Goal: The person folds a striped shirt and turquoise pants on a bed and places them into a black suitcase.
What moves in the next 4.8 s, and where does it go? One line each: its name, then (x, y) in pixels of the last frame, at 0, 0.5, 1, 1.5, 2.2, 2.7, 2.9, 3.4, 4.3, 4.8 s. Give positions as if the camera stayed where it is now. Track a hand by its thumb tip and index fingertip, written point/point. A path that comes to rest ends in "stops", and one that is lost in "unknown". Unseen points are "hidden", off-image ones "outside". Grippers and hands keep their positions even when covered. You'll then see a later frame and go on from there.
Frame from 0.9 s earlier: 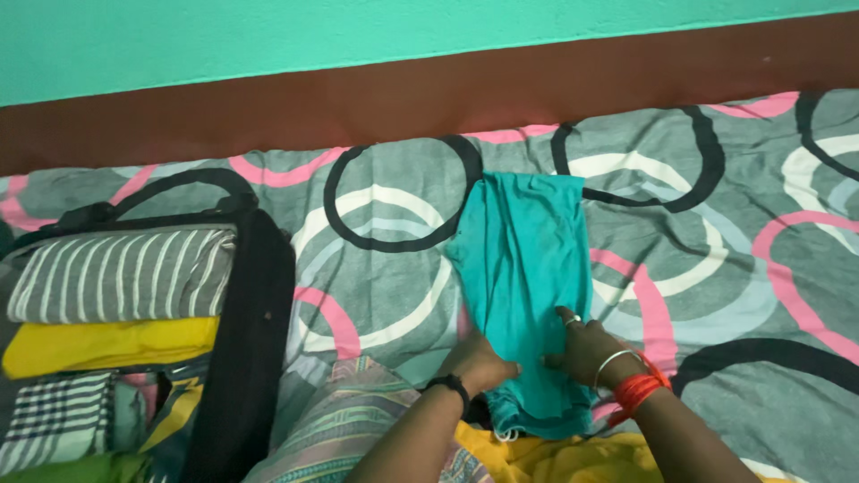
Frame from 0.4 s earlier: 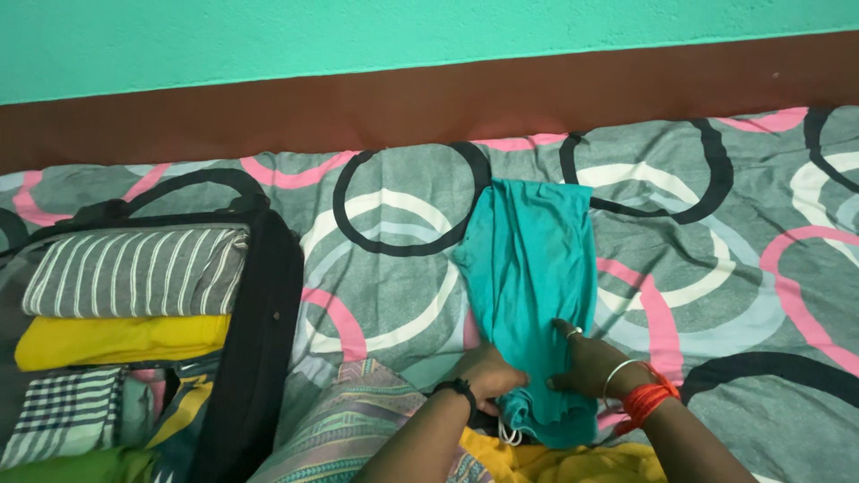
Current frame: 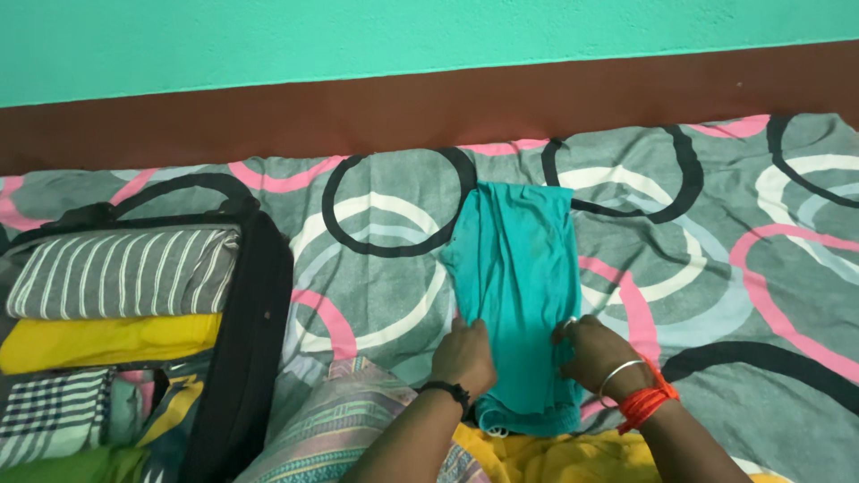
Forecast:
turquoise pants: (518, 303) (520, 307) (521, 307) (518, 308) (518, 302) (518, 289) (521, 287) (520, 290) (517, 294) (520, 333)
left hand: (484, 359)/(479, 335) (509, 405)/(503, 389) (480, 374)/(486, 369) (491, 383)/(489, 374) (499, 415)/(507, 373) (495, 369)/(493, 348) (506, 376)/(496, 348) (511, 395)/(503, 376) (515, 404)/(504, 373) (508, 397)/(507, 366)
right hand: (565, 375)/(556, 341) (545, 393)/(544, 382) (564, 375)/(559, 362) (566, 373)/(562, 373) (550, 442)/(541, 385) (542, 398)/(532, 363) (539, 385)/(537, 362) (541, 390)/(533, 366) (539, 395)/(532, 371) (550, 403)/(545, 376)

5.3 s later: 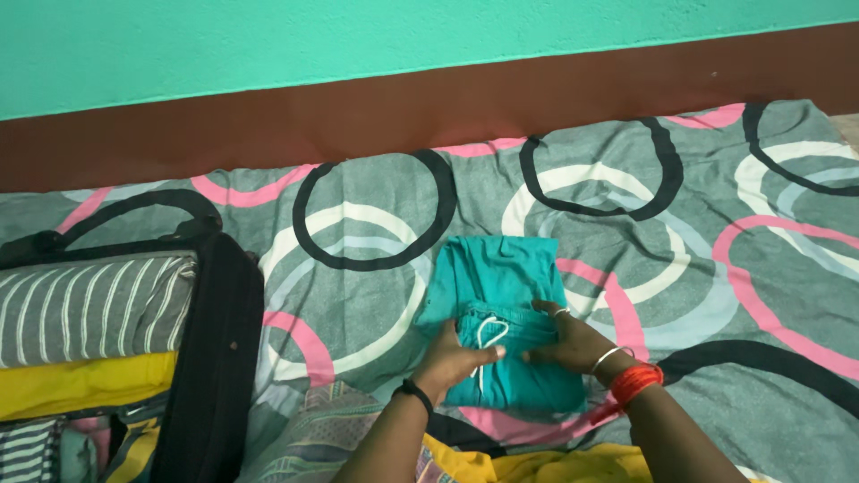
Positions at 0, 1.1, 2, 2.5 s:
right hand: (527, 359)/(535, 302) (530, 348)/(549, 282) (524, 342)/(545, 280) (533, 347)/(531, 297)

